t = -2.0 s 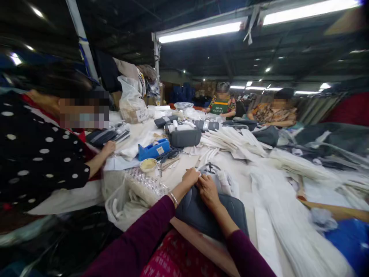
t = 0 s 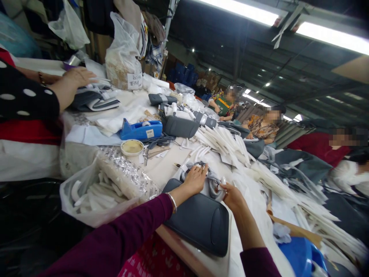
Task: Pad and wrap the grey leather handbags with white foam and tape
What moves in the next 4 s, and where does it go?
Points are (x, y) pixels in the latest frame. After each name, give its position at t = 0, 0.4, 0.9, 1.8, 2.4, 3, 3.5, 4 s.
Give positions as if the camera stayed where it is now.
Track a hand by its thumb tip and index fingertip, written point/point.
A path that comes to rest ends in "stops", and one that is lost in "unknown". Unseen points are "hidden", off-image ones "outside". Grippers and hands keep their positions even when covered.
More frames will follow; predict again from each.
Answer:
grey leather handbag with coiled straps: (197, 217) (198, 216) (193, 216) (196, 209) (191, 204) (198, 213) stops
left hand: (202, 179)/(207, 166) (204, 179)/(203, 177) (203, 179)/(204, 179) (205, 173)/(203, 174) (206, 177)/(203, 177) (204, 174)/(203, 174) stops
right hand: (221, 184)/(220, 182) (210, 167)/(207, 166) (202, 163)/(197, 161) (213, 178)/(218, 176) (208, 188)/(209, 177) unknown

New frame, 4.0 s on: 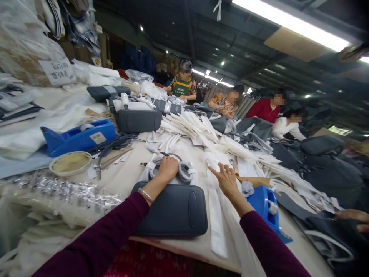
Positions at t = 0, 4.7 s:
left hand: (175, 163)/(175, 165) (167, 152)/(165, 143)
right hand: (222, 177)/(211, 169) (172, 240)/(167, 243)

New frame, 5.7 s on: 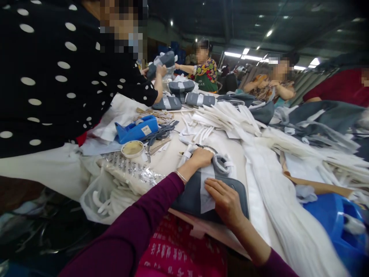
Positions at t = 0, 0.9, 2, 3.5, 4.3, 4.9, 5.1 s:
translucent white wrapping strip: (208, 189) (206, 210) (205, 249) (206, 188) (211, 187) (212, 188) (207, 188)
left hand: (210, 158)/(211, 159) (208, 203)/(216, 195) (209, 212)/(217, 195) (207, 202)/(211, 186) (207, 198)/(217, 185) stops
right hand: (214, 191)/(202, 188) (219, 234)/(209, 219) outside (211, 163)/(211, 161) (368, 238)/outside outside outside

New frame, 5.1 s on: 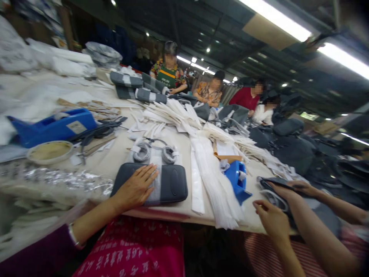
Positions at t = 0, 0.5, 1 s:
piece of clear tape: (254, 202) (154, 165) (153, 165)
right hand: (255, 201)/(255, 202) (158, 161)/(160, 166) (155, 159)/(157, 159)

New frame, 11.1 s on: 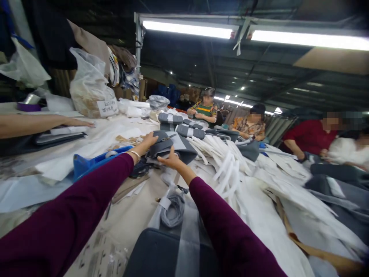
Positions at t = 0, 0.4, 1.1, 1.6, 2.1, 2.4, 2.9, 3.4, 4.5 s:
grey leather handbag with coiled straps: (176, 254) (176, 254) outside outside outside outside outside outside outside
translucent white wrapping strip: (189, 242) (189, 242) outside outside outside outside outside (174, 270) (170, 270)
single white foam rod: hidden (225, 166) (281, 235) outside outside outside outside hidden hidden
right hand: (158, 159)/(173, 147) (221, 172)/(224, 168) (306, 276)/(291, 251) outside outside outside outside outside outside/(229, 262)

